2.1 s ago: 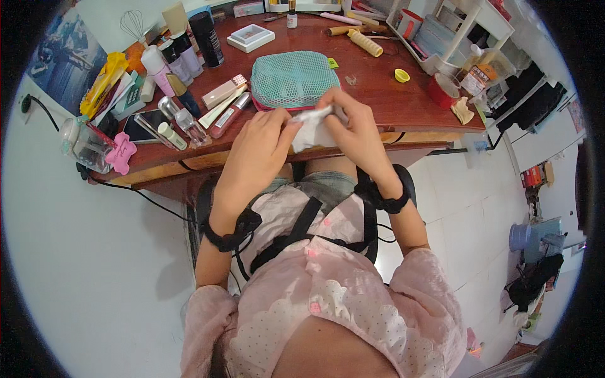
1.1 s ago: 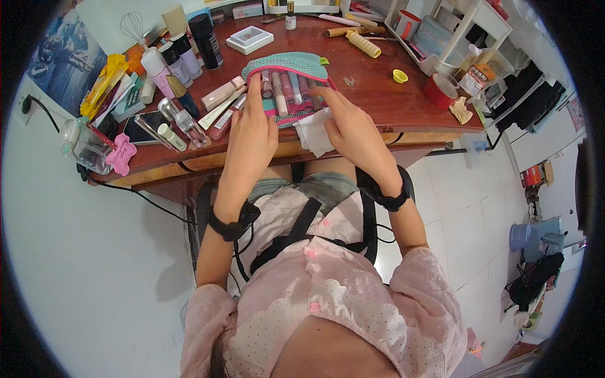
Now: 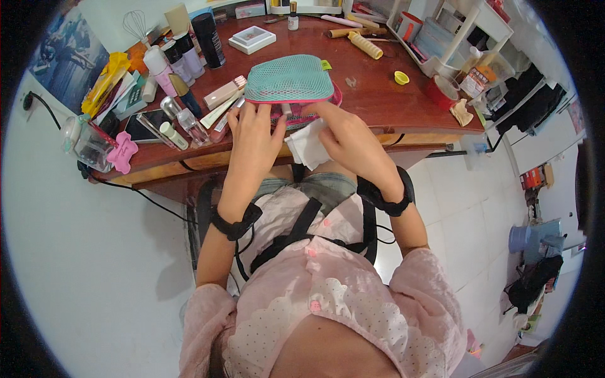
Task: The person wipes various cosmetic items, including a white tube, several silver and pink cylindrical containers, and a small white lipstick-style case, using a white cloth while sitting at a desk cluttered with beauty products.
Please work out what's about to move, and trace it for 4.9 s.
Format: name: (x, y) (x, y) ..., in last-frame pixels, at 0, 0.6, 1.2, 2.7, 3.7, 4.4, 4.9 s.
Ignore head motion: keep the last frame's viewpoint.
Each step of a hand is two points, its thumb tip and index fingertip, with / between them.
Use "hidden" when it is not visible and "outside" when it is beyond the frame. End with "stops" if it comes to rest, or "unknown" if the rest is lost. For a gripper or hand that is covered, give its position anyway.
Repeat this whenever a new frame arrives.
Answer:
white cloth wipe: (306, 145) (309, 142) (311, 127) (320, 128) (323, 133) (304, 140) (317, 130)
pink lip gloss bottle with rose-shaped metallic cap: hidden (277, 107) (290, 114) (329, 130) (312, 131) hidden hidden
left hand: (282, 115)/(274, 98) (273, 100)/(260, 84) (299, 126)/(294, 96) (319, 150)/(313, 112) (321, 152)/(319, 118) (312, 154)/(313, 124) (302, 141)/(306, 126)
right hand: (330, 128)/(312, 109) (333, 129)/(315, 107) (326, 138)/(323, 121) (324, 141)/(327, 109) (341, 116)/(334, 119) (326, 127)/(317, 114) (326, 128)/(319, 110)

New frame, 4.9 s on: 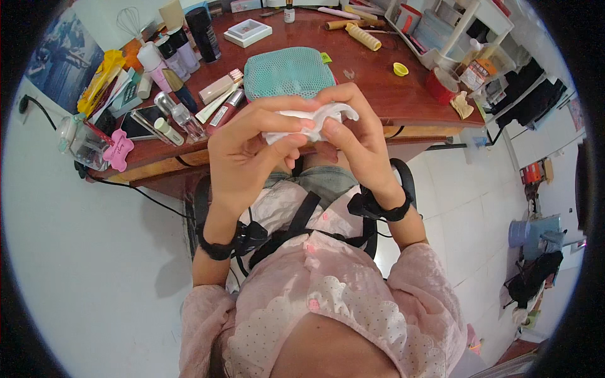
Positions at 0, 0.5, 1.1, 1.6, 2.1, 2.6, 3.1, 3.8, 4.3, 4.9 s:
white cloth wipe: (314, 123) (312, 128) (319, 132) (322, 133) (321, 130) (324, 122) (314, 112) (320, 132) (319, 137) (325, 133)
left hand: (298, 134)/(303, 118) (298, 147)/(293, 100) (310, 152)/(300, 87) (296, 148)/(283, 139) (306, 139)/(298, 107) (315, 141)/(291, 112) (299, 138)/(293, 103) (295, 142)/(294, 112) (298, 141)/(305, 116) (290, 133)/(297, 102)
right hand: (323, 120)/(316, 102) (335, 115)/(318, 103) (350, 105)/(322, 98) (341, 110)/(314, 107) (332, 122)/(323, 101) (332, 118)/(334, 111) (321, 123)/(315, 100) (322, 148)/(311, 105) (324, 138)/(314, 122) (344, 113)/(332, 110)

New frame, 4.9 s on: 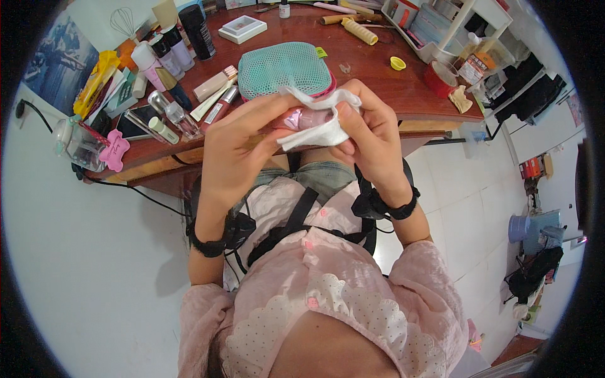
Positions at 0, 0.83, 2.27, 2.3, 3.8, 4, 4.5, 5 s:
white cloth wipe: (320, 128) (322, 128) (319, 134) (321, 137) (293, 86) (295, 108) (301, 164) (298, 164)
pink lip gloss bottle with rose-shaped metallic cap: (304, 118) (304, 123) (308, 122) (309, 124) (277, 115) (280, 111) (297, 125) (300, 133)
left hand: (284, 128)/(290, 97) (295, 132)/(294, 100) (290, 131)/(296, 96) (291, 132)/(296, 97) (281, 121)/(272, 88) (290, 121)/(279, 93) (292, 130)/(309, 96) (280, 131)/(306, 109)
right hand: (338, 107)/(326, 104) (328, 118)/(326, 108) (328, 124)/(324, 106) (330, 124)/(326, 106) (318, 128)/(309, 92) (304, 134)/(299, 97) (298, 146)/(290, 113) (310, 139)/(284, 128)

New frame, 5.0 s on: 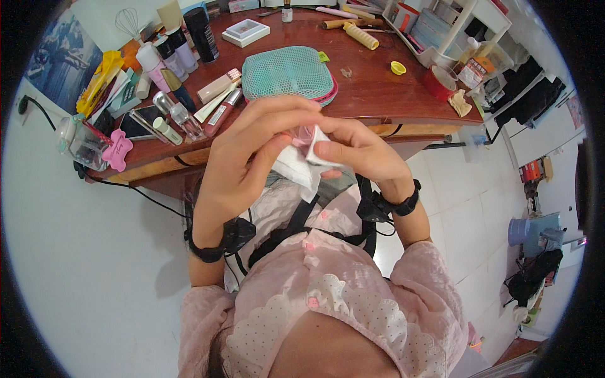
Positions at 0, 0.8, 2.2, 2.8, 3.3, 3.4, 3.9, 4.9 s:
white cloth wipe: (301, 165) (307, 126) (304, 129) (305, 127) (301, 112) (300, 116) (298, 131) (341, 140)
pink lip gloss bottle with rose-shaped metallic cap: (302, 135) (287, 119) (332, 113) (332, 118) (334, 119) (330, 124) (322, 116) (324, 140)
left hand: (283, 132)/(309, 112) (284, 128)/(286, 99) (308, 144)/(299, 99) (291, 134)/(299, 107) (286, 126)/(285, 115) (293, 133)/(293, 119) (304, 131)/(300, 109) (316, 168)/(300, 137)
right hand: (313, 141)/(287, 130) (297, 144)/(301, 111) (305, 144)/(306, 111) (312, 137)/(319, 98) (321, 138)/(327, 98) (318, 143)/(319, 104) (306, 143)/(304, 108) (333, 157)/(341, 101)

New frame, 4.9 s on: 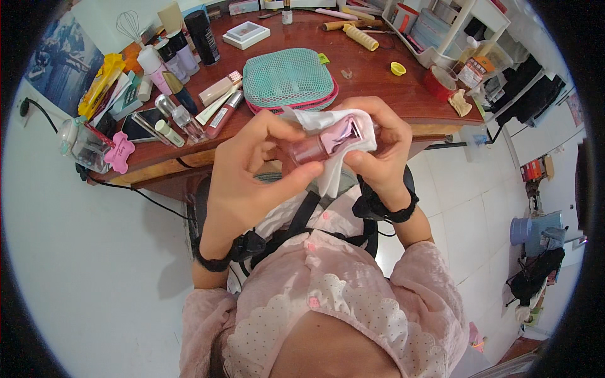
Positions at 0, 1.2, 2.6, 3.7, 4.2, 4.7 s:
white cloth wipe: (340, 142) (353, 122) (356, 133) (364, 123) (368, 155) (368, 128)
pink lip gloss bottle with rose-shaped metallic cap: (324, 142) (302, 134) (319, 150) (328, 151) (325, 157) (327, 143)
left hand: (316, 169)/(300, 139) (280, 151)/(272, 126) (324, 163)/(315, 137) (323, 159)/(330, 130) (317, 170)/(319, 139) (318, 162)/(338, 147)
right hand: (333, 159)/(340, 103) (339, 149)/(345, 99) (330, 136)/(339, 127) (349, 115)/(341, 118) (328, 154)/(344, 130) (352, 120)/(343, 124)

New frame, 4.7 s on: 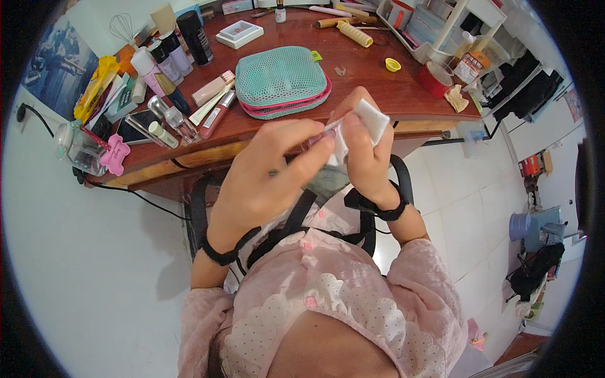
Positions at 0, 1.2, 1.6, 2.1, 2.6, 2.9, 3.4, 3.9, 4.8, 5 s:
white cloth wipe: (361, 125) (349, 125) (354, 144) (355, 150) (344, 130) (306, 144) (280, 147) (255, 151) (271, 140) (281, 146)
pink lip gloss bottle with rose-shaped metallic cap: (320, 141) (318, 140) (316, 138) (317, 138) (308, 126) (257, 119) (127, 159) (132, 147) (143, 140) (143, 140)
left hand: (310, 160)/(330, 144) (309, 155)/(298, 130) (309, 149)/(295, 129) (308, 149)/(295, 125) (300, 139)/(285, 116) (249, 130)/(240, 107) (134, 155)/(114, 133) (142, 142)/(132, 130) (114, 137)/(103, 129) (160, 123)/(158, 130)
right hand: (345, 117)/(336, 121) (348, 89)/(319, 123) (369, 103)/(325, 116) (367, 122)/(334, 111) (341, 103)/(326, 104) (294, 119)/(298, 113) (266, 131)/(269, 116) (239, 143)/(235, 123) (253, 129)/(249, 113) (269, 133)/(267, 124)

